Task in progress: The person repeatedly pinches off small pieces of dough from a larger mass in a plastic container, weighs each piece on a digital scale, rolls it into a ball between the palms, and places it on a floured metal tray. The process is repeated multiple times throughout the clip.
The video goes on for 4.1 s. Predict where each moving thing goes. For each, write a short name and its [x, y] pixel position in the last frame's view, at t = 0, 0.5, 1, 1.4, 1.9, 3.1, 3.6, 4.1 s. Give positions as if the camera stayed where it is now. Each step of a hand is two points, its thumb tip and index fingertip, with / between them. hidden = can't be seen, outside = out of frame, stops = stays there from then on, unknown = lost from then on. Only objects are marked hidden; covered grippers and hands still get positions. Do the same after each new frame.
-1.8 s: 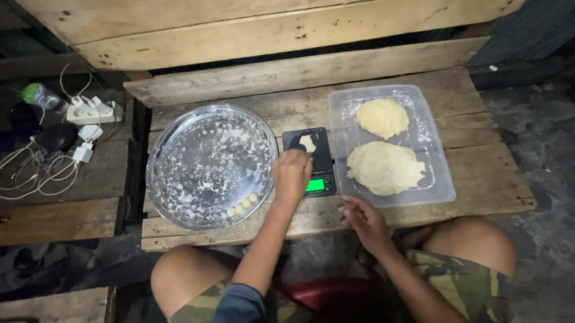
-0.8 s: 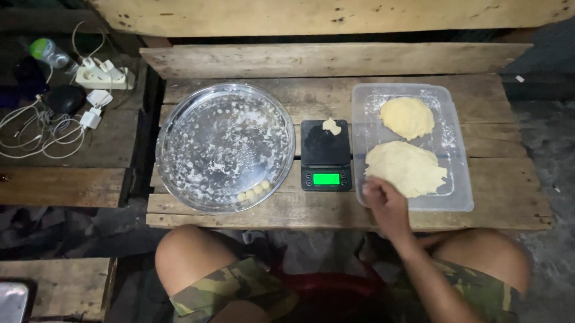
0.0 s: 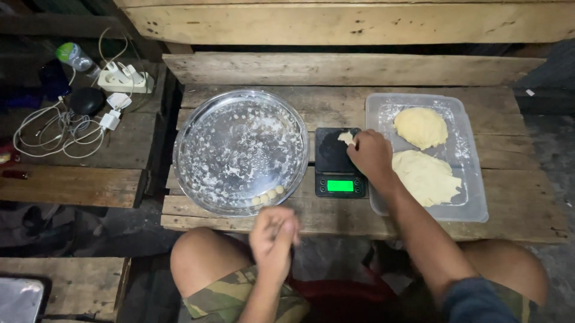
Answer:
small dough piece rolled into a ball: [346, 138] [343, 235] [355, 241] [337, 186] [348, 154] [343, 152] stops
left hand: [288, 220]/[293, 221] [355, 238]/[353, 239] [364, 246]/[363, 246] [344, 190]/[344, 184] [348, 156]/[347, 142] [345, 266]/[346, 260] [340, 261]/[339, 259] [337, 263]/[333, 262]
right hand: [353, 147]/[357, 148] [359, 242]/[354, 237] [367, 246]/[367, 243] [412, 207]/[414, 201] [430, 189]/[432, 187] [450, 194]/[451, 195] [454, 193]/[456, 193] [336, 153]/[355, 155]

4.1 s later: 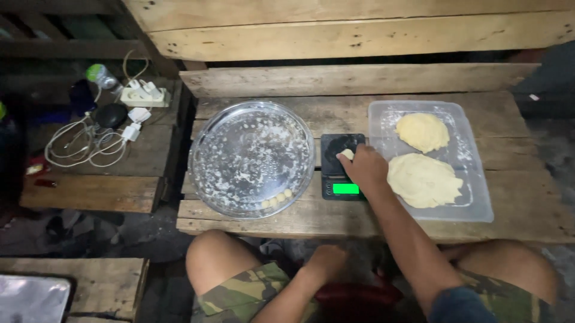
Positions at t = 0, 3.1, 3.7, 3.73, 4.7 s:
left hand: [346, 264]/[343, 264] [378, 265]/[388, 252] [364, 239]/[382, 239] [363, 243]/[382, 236] [358, 231]/[380, 243]
right hand: [342, 157]/[360, 159] [384, 267]/[400, 220] [365, 278]/[379, 230] [369, 274]/[385, 223] [369, 257]/[375, 232]

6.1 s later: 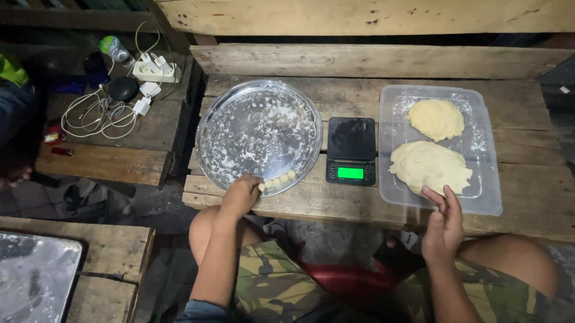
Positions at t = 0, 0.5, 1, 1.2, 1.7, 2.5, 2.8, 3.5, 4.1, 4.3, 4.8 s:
small dough piece rolled into a ball: hidden hidden hidden hidden hidden [472, 174] [478, 179] [501, 178] [387, 215] [369, 213] [363, 214]
left hand: [257, 188]/[263, 182] [259, 188]/[263, 182] [328, 185]/[333, 167] [406, 203]/[418, 178] [447, 204]/[451, 170] [462, 211]/[467, 168] [463, 208]/[468, 167] [464, 206]/[468, 167] [392, 217]/[396, 212] [370, 214]/[372, 214] [370, 216]/[368, 212]
right hand: [437, 213]/[446, 188] [463, 204]/[472, 188] [462, 184]/[475, 180] [459, 174]/[470, 173] [466, 176]/[470, 173] [466, 172]/[468, 168] [475, 176]/[475, 173] [501, 178]/[500, 177] [388, 216]/[396, 208] [368, 221]/[368, 204] [369, 218]/[364, 213]

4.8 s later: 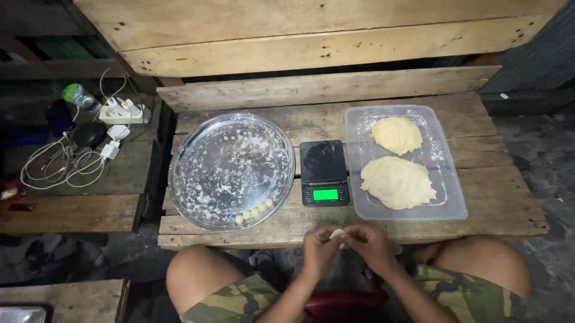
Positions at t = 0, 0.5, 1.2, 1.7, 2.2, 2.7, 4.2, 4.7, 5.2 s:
small dough piece rolled into a ball: [338, 233] [335, 230] [332, 233] [331, 231] [315, 159] stops
left hand: [344, 234]/[342, 230] [343, 233]/[335, 224] [340, 231]/[342, 231] [339, 229]/[339, 230] [322, 162]/[320, 155] [333, 241]/[333, 238] [333, 257]/[340, 243] [333, 258]/[339, 246] [329, 260]/[332, 257]
right hand: [344, 236]/[339, 232] [343, 237]/[340, 231] [342, 235]/[340, 238] [353, 237]/[353, 242] [384, 212]/[378, 210] [416, 197]/[420, 189] [429, 195]/[432, 198] [446, 189]/[446, 189] [327, 158]/[326, 164]

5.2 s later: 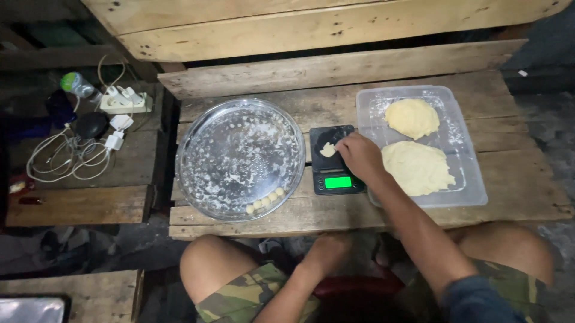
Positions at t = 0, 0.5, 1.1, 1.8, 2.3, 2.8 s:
left hand: [344, 249]/[348, 246] [342, 253]/[341, 255] [345, 255]/[343, 251] [350, 219]/[352, 219] [330, 160]/[331, 151] [327, 144]/[325, 144]
right hand: [341, 146]/[341, 152] [380, 171]/[381, 171] [440, 191]/[451, 175] [449, 183]/[459, 175] [450, 183]/[467, 171] [461, 178]/[479, 163]

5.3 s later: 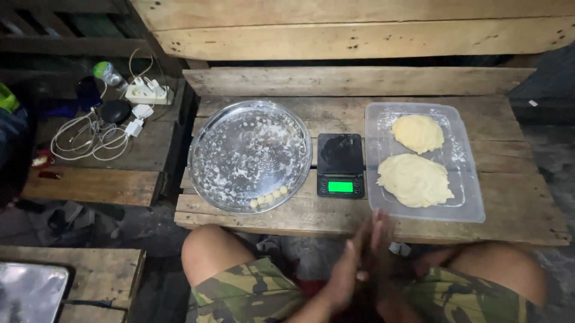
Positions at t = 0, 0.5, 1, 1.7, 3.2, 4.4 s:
left hand: [348, 240]/[364, 222] [359, 238]/[372, 223] [341, 235]/[358, 228] [359, 246]/[360, 232] [255, 209]/[251, 199] [224, 217]/[217, 217]

